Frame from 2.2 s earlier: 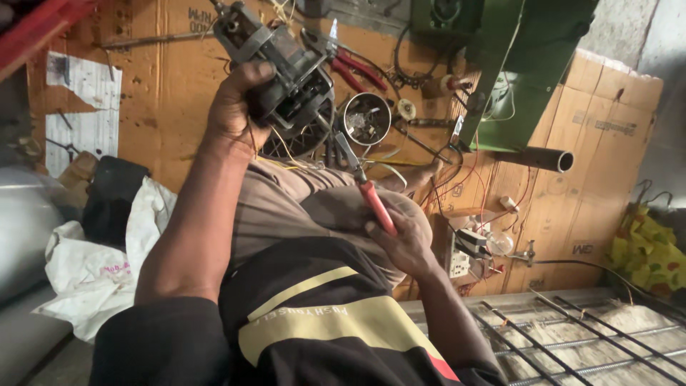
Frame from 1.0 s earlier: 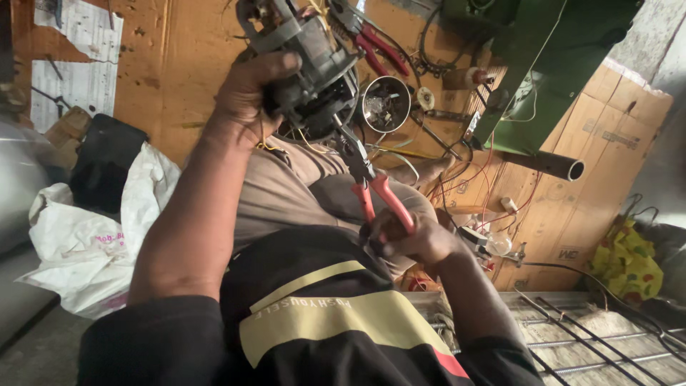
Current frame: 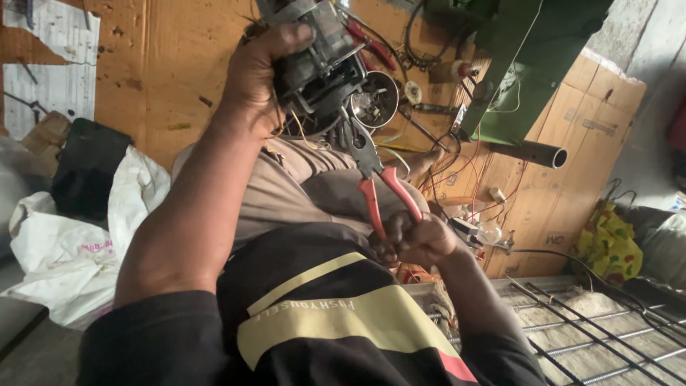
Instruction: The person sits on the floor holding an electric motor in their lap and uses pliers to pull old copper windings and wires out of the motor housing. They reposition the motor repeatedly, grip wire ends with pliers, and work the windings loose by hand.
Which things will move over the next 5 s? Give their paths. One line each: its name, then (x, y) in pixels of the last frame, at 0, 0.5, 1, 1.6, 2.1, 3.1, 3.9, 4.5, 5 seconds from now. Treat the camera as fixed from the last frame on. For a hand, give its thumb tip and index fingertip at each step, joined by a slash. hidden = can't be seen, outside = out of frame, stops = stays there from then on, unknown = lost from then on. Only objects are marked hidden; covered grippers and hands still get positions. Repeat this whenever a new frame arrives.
electric motor with yellow wires: (311, 56) (300, 47) (296, 24) (302, 27) (298, 36) (172, 0) (298, 41) (284, 64) (293, 65)
pliers with faded red handles: (373, 173) (371, 170) (558, 211) (499, 207) (425, 171) (405, 174) (393, 240) hidden hidden
left hand: (301, 31)/(315, 23) (289, 34)/(306, 20) outside (230, 4)/outside (264, 14)/outside (218, 53)/outside (333, 80)/(289, 10) (266, 52)/(274, 13) (292, 73)/(299, 43)
right hand: (401, 244)/(391, 242) (391, 237)/(379, 206) (484, 214)/(469, 163) (404, 188)/(375, 181) (386, 202)/(387, 175) (386, 205)/(377, 183) (405, 274)/(397, 266) (329, 101)/(337, 66) (316, 110)/(347, 75)

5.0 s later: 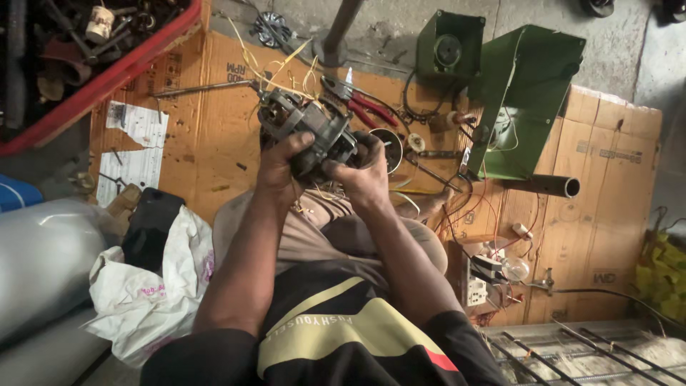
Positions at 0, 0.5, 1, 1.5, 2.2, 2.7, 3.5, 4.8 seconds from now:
electric motor with yellow wires: (308, 131) (309, 132) (290, 136) (288, 132) (309, 133) (312, 129) (314, 125) (306, 134)
left hand: (306, 137)/(312, 114) (307, 138)/(311, 113) (284, 128)/(300, 107) (286, 122)/(303, 98) (306, 123)/(319, 104) (310, 122)/(318, 105) (312, 118)/(324, 111) (305, 142)/(302, 110)
right hand: (329, 163)/(354, 134) (334, 156)/(353, 131) (309, 147)/(329, 130) (303, 142)/(323, 133) (327, 149)/(348, 120) (330, 146)/(349, 116) (336, 136)/(349, 108) (329, 168)/(354, 125)

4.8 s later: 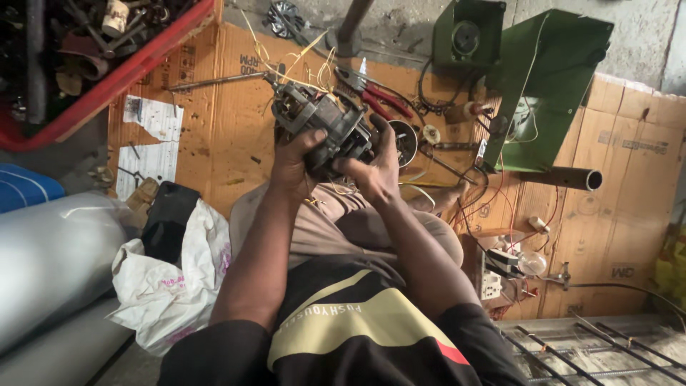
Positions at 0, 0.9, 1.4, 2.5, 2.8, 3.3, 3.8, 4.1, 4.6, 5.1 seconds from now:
right hand: (343, 161)/(368, 117) (342, 162)/(375, 111) (340, 164)/(371, 116) (352, 148)/(360, 123) (351, 152)/(368, 114) (348, 151)/(369, 116) (351, 147)/(368, 117) (345, 157)/(370, 111) stops

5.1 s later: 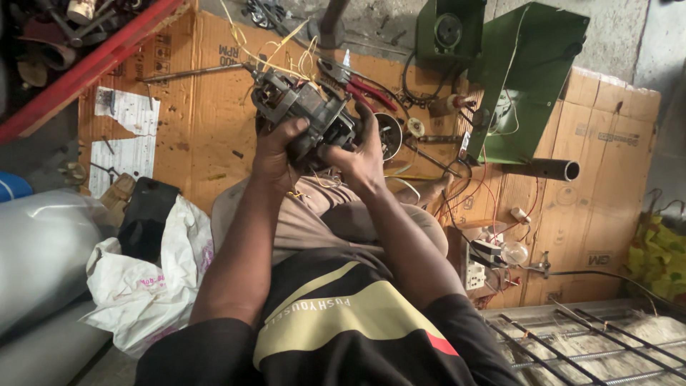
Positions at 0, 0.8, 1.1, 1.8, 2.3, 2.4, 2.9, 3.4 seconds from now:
electric motor with yellow wires: (302, 115) (301, 119) (305, 125) (295, 87) (305, 104) (306, 104) (305, 110) (304, 115)
left hand: (301, 123)/(301, 99) (304, 119)/(304, 92) (299, 112)/(304, 92) (324, 122)/(306, 71) (335, 132)/(312, 87) (337, 132)/(321, 95) (336, 139)/(314, 102) (334, 148)/(314, 106)
right hand: (327, 151)/(354, 103) (336, 132)/(346, 103) (372, 137)/(369, 108) (531, 115)/(506, 58) outside outside outside unknown

